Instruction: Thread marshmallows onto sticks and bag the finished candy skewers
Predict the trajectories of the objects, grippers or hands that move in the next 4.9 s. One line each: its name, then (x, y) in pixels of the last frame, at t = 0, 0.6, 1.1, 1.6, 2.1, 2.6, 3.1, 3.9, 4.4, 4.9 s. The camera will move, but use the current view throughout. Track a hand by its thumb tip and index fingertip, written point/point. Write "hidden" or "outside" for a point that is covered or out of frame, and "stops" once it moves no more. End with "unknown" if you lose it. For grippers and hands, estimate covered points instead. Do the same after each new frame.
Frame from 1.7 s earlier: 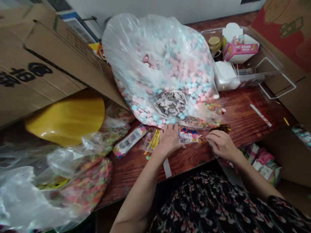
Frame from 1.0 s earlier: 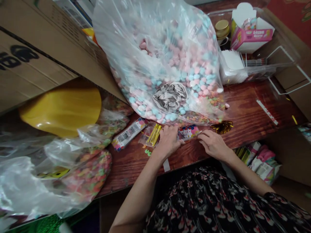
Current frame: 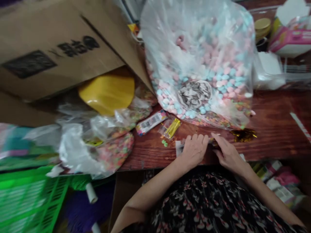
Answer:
stack of colorful printed wrappers: (194, 146) (149, 120) (152, 115) (152, 120) stops
grey cloth bundle: (195, 95) (195, 95) (195, 95) (189, 96) (119, 149) (82, 143) stops
bunch of gold twist ties: (243, 135) (243, 135) (243, 135) (243, 135) (243, 135) (243, 135) (240, 128) (223, 136) (224, 127) (241, 134)
left hand: (201, 147)/(205, 138) (146, 124)/(147, 113) (147, 120)/(152, 119) (191, 121)/(191, 107) (115, 156)/(114, 146) (179, 134)/(181, 130) (213, 142)/(215, 140) (215, 139)/(224, 123) (214, 136)/(218, 126) (189, 147)/(194, 144)
right hand: (216, 148)/(211, 132) (219, 147)/(214, 138) (225, 139)/(217, 131) (195, 95)/(194, 93) (191, 153)/(182, 146) (256, 146)/(253, 139) (233, 131)/(246, 119) (221, 147)/(227, 128) (226, 136)/(222, 136) (237, 131)/(235, 133)

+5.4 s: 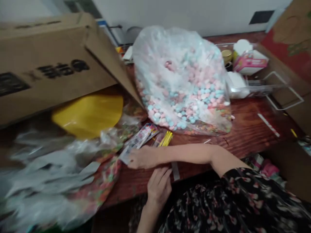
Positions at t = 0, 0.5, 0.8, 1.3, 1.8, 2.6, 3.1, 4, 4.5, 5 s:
bunch of gold twist ties: (131, 163) (143, 157) stops
large clear bag of marshmallows: (180, 81) (180, 81) (180, 81) (180, 81) (180, 81) (190, 82) (193, 91) (186, 98) (187, 96) (186, 88)
left hand: (167, 175)/(174, 170) (171, 157)/(176, 156) (172, 162)/(178, 159) (183, 159)/(187, 147) (178, 147)/(185, 132) (190, 116)/(198, 112) (167, 143)/(166, 145) (188, 95)/(186, 81) unknown
right hand: (136, 162)/(137, 165) (147, 147)/(149, 147) (214, 136)/(213, 137) (182, 154)/(179, 152) (217, 127)/(216, 116) (239, 144)/(236, 137) (234, 123)/(228, 114) (183, 73)/(177, 70) (195, 91)/(189, 93) (195, 88)/(192, 90)

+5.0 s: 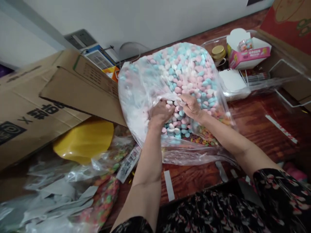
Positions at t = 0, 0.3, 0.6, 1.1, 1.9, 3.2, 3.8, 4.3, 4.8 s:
large clear bag of marshmallows: (173, 100) (173, 101) (172, 102) (183, 101) (176, 105) (177, 107) stops
bunch of white sticks: hidden hidden hidden hidden hidden hidden (273, 126) (285, 134) (281, 142)
right hand: (179, 101)/(177, 104) (184, 99)/(180, 100) (185, 108)/(178, 108) (210, 134)/(206, 131) (226, 138)/(219, 135) unknown

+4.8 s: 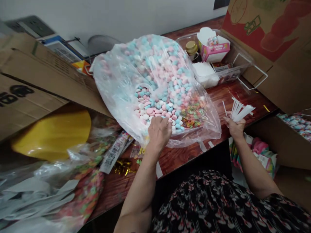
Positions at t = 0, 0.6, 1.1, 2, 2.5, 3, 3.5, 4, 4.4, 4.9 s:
bunch of white sticks: (240, 113) (240, 115) (238, 114) (214, 128) (197, 137) (198, 141) (204, 144) (243, 133) (232, 140) (223, 140)
blue and white marshmallow: hidden hidden hidden hidden (169, 129) (174, 131) (186, 134) (221, 127) (214, 134) (209, 135)
left hand: (170, 123)/(169, 123) (169, 122)/(168, 122) (167, 127)/(167, 128) (172, 125)/(169, 117) (172, 133)/(168, 126) (175, 135)/(175, 130) (188, 138)/(188, 133) (195, 123)/(196, 122) (196, 127)/(196, 126) (196, 129)/(193, 129)

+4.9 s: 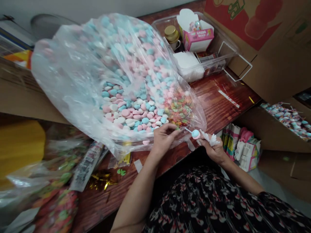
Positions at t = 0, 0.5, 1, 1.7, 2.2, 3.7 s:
bunch of white sticks: (210, 138) (191, 146) (192, 144) (198, 138) (203, 138) (190, 136)
blue and white marshmallow: (195, 135) (180, 138) (182, 137) (187, 138) (189, 137) (177, 131)
green gummy candy: (179, 130) (161, 135) (168, 133) (182, 137) (185, 136) (172, 130)
left hand: (181, 130)/(178, 130) (163, 136)/(158, 134) (168, 137)/(167, 134) (184, 140)/(176, 127) (148, 129)/(140, 129) (143, 125)/(144, 118)
right hand: (201, 142)/(196, 141) (194, 146)/(182, 143) (195, 145)/(184, 142) (188, 142)/(185, 142) (192, 142)/(188, 141) (186, 138)/(178, 137)

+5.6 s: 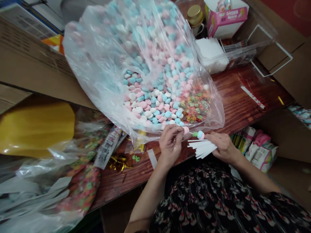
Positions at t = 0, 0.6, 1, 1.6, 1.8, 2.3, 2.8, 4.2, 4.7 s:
bunch of white sticks: (203, 148) (209, 139) (213, 137) (204, 141) (207, 141) (203, 138) (204, 136) (261, 133) (253, 139)
blue and white marshmallow: (201, 135) (196, 137) (194, 136) (191, 139) (194, 139) (192, 136) (193, 135) (232, 128) (227, 130)
green gummy candy: (195, 135) (191, 136) (189, 135) (187, 137) (190, 137) (187, 134) (189, 133) (230, 124) (225, 128)
pink marshmallow: (185, 130) (179, 128) (175, 127) (174, 126) (169, 123) (174, 124) (178, 126) (228, 119) (222, 123)
left hand: (183, 133)/(183, 130) (181, 131)/(178, 126) (179, 130)/(171, 123) (177, 128)/(173, 123) (171, 125)/(168, 123) (177, 125)/(174, 123) (181, 128)/(176, 123) (185, 123)/(189, 120) (188, 120)/(191, 115)
right hand: (212, 144)/(200, 138) (202, 143)/(195, 142) (198, 142)/(193, 141) (196, 144)/(191, 143) (198, 145)/(192, 143) (195, 142)/(190, 141) (196, 140)/(191, 140) (230, 134)/(227, 131) (228, 137)/(224, 135)

